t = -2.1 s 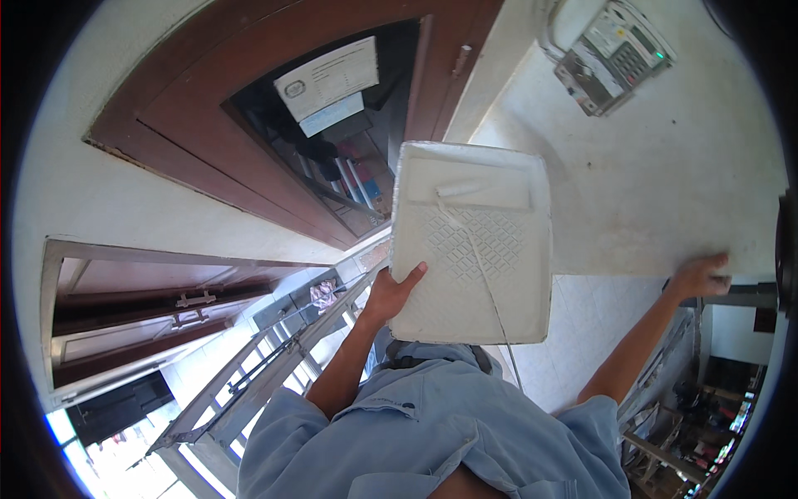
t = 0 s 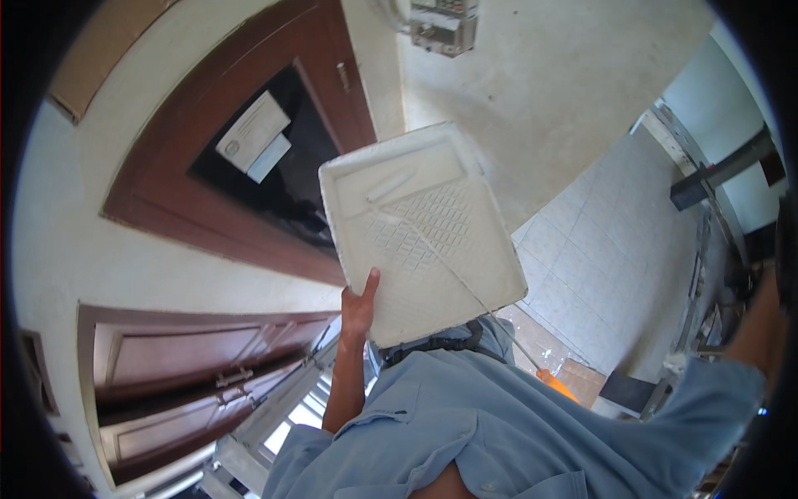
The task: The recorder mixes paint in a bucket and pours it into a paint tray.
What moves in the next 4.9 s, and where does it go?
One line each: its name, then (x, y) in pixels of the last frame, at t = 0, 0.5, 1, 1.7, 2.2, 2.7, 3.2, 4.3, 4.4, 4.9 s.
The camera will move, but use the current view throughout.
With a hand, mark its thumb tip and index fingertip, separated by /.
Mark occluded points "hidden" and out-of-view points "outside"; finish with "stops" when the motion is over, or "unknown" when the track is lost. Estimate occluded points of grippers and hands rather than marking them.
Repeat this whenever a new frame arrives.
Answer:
white paint tray: (421, 235) (414, 241) (415, 235) (399, 226) (404, 224) (397, 226) hidden (430, 224) stops
long paint roller with orange handle: (478, 299) (474, 307) (471, 292) (470, 275) (474, 265) (473, 257) (486, 251) (486, 252) (487, 263) (496, 258)

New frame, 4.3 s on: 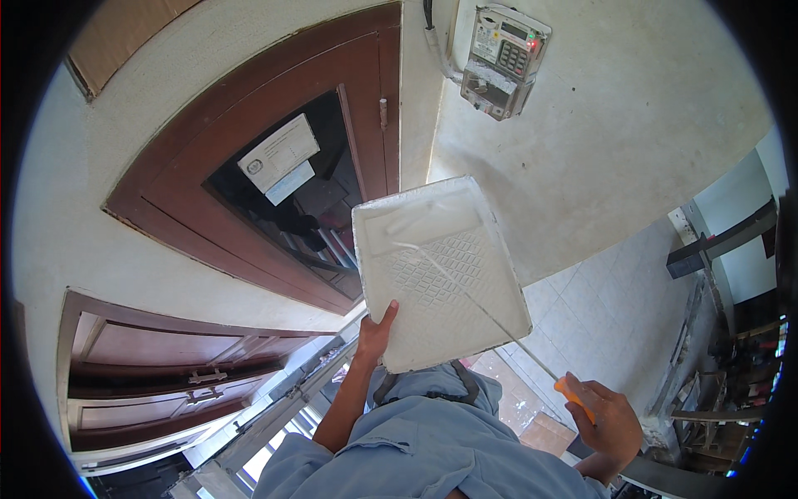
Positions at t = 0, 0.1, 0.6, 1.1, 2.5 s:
right hand: (576, 405)/(573, 374) (582, 413)/(583, 382) (586, 418)/(588, 387) (581, 415)/(585, 386) (529, 302)/(532, 288)

